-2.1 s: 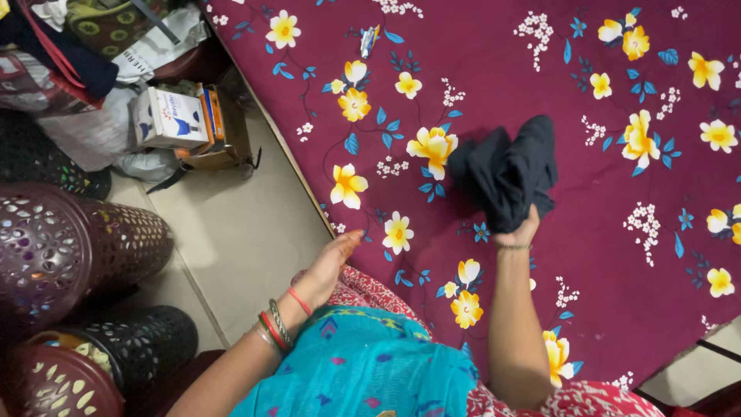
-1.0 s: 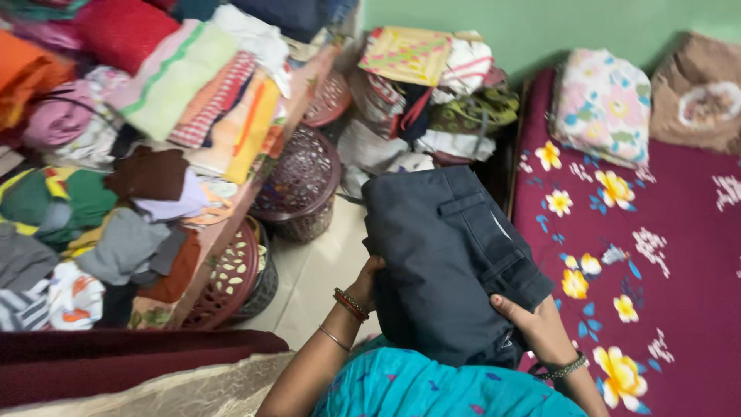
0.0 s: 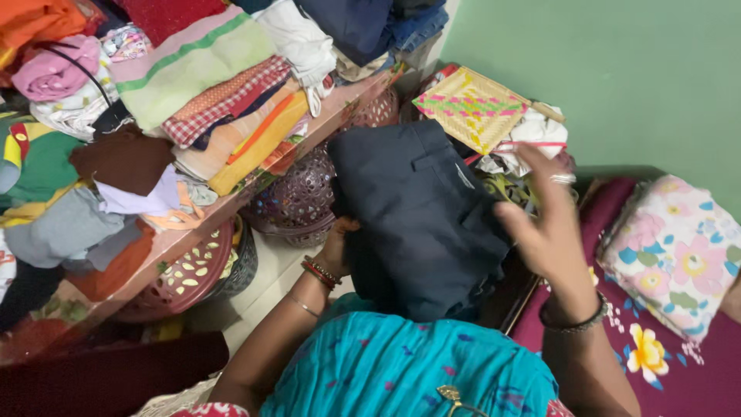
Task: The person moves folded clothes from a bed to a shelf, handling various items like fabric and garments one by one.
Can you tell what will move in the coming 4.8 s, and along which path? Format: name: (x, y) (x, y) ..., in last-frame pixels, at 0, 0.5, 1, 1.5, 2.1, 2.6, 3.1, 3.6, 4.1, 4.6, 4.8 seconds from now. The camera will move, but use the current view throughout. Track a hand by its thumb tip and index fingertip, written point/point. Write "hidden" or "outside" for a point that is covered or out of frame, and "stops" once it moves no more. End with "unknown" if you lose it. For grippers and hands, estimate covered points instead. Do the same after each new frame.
dark folded trousers with waistband: (417, 214) (354, 70) (402, 21) outside outside outside outside outside outside outside outside
plain dark folded garment: (365, 266) (359, 183) (318, 103) (326, 68) (319, 99) (309, 79) (309, 86) (308, 83) (317, 114) (318, 75) (343, 63)
left hand: (357, 222)/(383, 215) (348, 157)/(358, 162) (279, 106)/(302, 106) (306, 103)/(314, 83) (301, 136)/(306, 129) (298, 104)/(297, 96) (297, 109)/(303, 110) (295, 108)/(300, 108) (304, 147)/(309, 149) (289, 102)/(301, 98) (305, 79)/(313, 77)
right hand: (497, 208)/(520, 151) (378, 143)/(396, 91) (432, 47)/(433, 40) outside (337, 14)/outside outside outside outside (310, 4)/outside (395, 41)/(358, 54) (431, 56)/(389, 61)

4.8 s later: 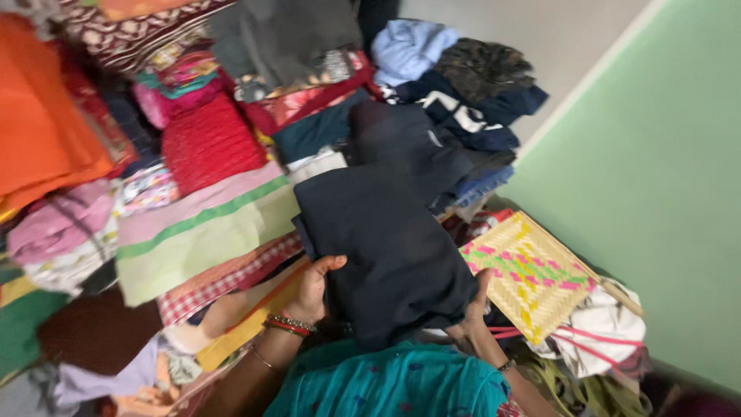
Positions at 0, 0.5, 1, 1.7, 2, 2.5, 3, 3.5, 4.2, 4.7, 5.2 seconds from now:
plain dark folded garment: (382, 253) (408, 141) (407, 147) stops
left hand: (336, 261)/(344, 260) (386, 145)/(385, 137) (408, 170)/(383, 136) (390, 258)/(377, 217) (359, 279)/(335, 242) (213, 292)/(207, 260) (209, 286)/(199, 242) (198, 236)/(192, 220) (246, 257)/(208, 222) (245, 267)/(200, 231) (27, 244)/outside
right hand: (490, 273)/(437, 257) (463, 151)/(458, 130) (396, 112)/(406, 84) (372, 143)/(389, 113) (379, 159)/(390, 128) (327, 209)/(335, 180) (269, 258)/(252, 218) (264, 253)/(254, 223) (238, 241)/(249, 200) (207, 238)/(218, 198) (121, 232)/(99, 196)

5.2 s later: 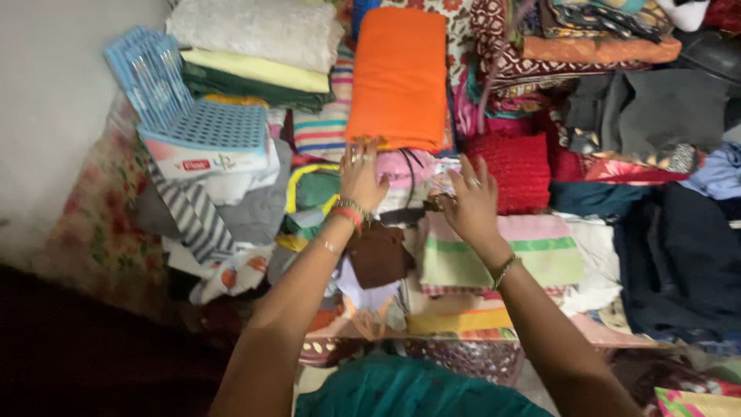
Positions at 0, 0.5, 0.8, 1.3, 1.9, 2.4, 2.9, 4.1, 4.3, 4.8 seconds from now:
left hand: (386, 178)/(376, 139) (412, 134)/(411, 77) (411, 143)/(417, 89) (408, 145)/(411, 96) (407, 143)/(410, 99) (406, 152)/(404, 100) (173, 117)/(118, 108) (173, 136)/(152, 124) (174, 141)/(142, 126) (177, 158)/(135, 149)
right hand: (444, 201)/(451, 171) (420, 127)/(414, 82) (424, 117)/(421, 95) (368, 58)/(394, 38) (367, 69)/(388, 43) (434, 229)/(429, 208) (365, 266)/(356, 245) (342, 300)/(330, 281) (327, 282)/(312, 264) (260, 156)/(262, 173)

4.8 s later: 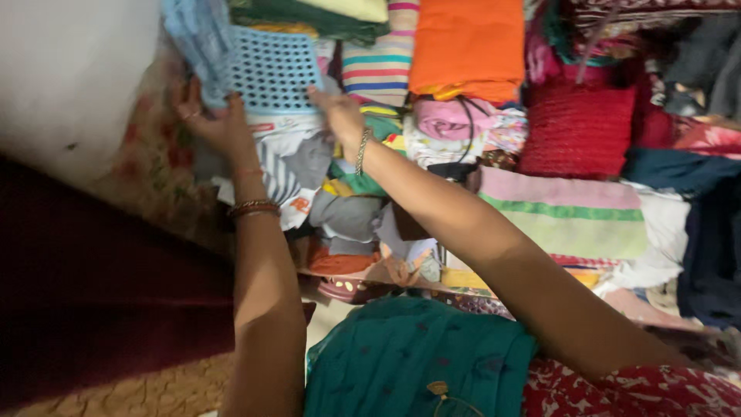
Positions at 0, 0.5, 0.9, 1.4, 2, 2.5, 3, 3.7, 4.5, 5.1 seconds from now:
blue perforated pen stand with pens: (264, 75) (281, 70) (425, 131) (557, 322) outside outside outside hidden hidden hidden
small brown cloth: (411, 222) (411, 222) (411, 222) (411, 222) (411, 222) (411, 222) (411, 222) (411, 222) (432, 185) (363, 210)
left hand: (229, 90)/(188, 78) (251, 93)/(207, 60) (390, 160)/(348, 111) (494, 325)/(512, 273) outside outside outside (480, 382)/(473, 324) (391, 236)/(395, 222) (352, 215)/(364, 207)
right hand: (313, 94)/(312, 113) (318, 89)/(320, 95) (457, 170)/(448, 151) (546, 392)/(554, 358) outside outside outside outside/(506, 411) (419, 197)/(441, 177) (404, 248)/(408, 229)

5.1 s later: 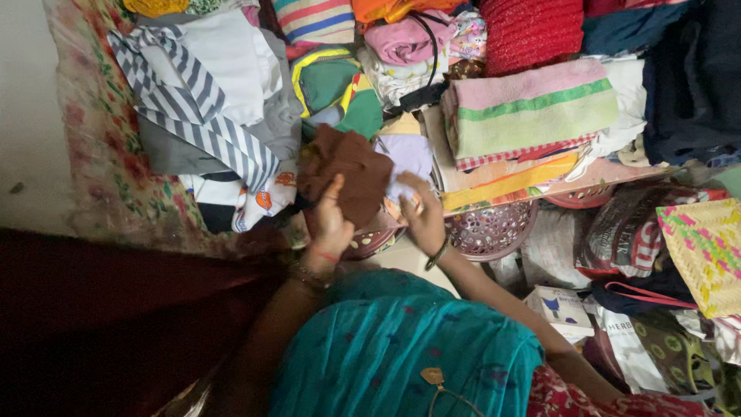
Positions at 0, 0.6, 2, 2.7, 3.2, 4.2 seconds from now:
small brown cloth: (345, 174) (303, 197) hidden hidden hidden hidden
small lavender cloth: (405, 159) (390, 181) (310, 206) (359, 195) (284, 153) (334, 165)
small pale yellow cloth: (402, 125) (402, 125) (397, 130) (389, 155) (289, 196) (326, 204)
small navy cloth: hidden hidden (381, 161) (386, 154) (391, 148) (407, 147)
left hand: (338, 182)/(346, 170) (305, 209)/(311, 194) (292, 222)/(305, 211) (349, 201)/(369, 192) (278, 210)/(286, 196) (312, 214)/(320, 204)
right hand: (401, 198)/(400, 178) (410, 171)/(400, 161) (393, 149)/(411, 118) (398, 214)/(394, 199) (387, 159)/(411, 132) (418, 139)/(428, 127)

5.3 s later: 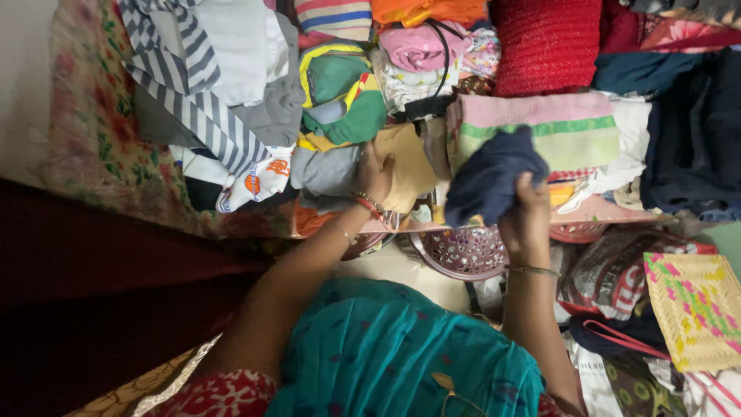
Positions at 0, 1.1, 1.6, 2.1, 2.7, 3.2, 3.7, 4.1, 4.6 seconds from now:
small pale yellow cloth: (403, 166) hidden (388, 196) stops
small navy cloth: (494, 176) (410, 156) stops
left hand: (393, 156)/(374, 132) (281, 134)/(270, 57) (293, 144)/(271, 64) (350, 216)/(334, 161) (391, 112)/(384, 84) (417, 44)/outside (446, 5)/outside (444, 11)/outside (461, 72)/outside
right hand: (525, 176)/(518, 158) (369, 159)/(385, 125) (317, 122)/(317, 85) (354, 182)/(349, 155) (398, 55)/(420, 23) (394, 107)/(418, 68) (406, 47)/(421, 22) (404, 69)/(418, 41) (484, 51)/(509, 14)

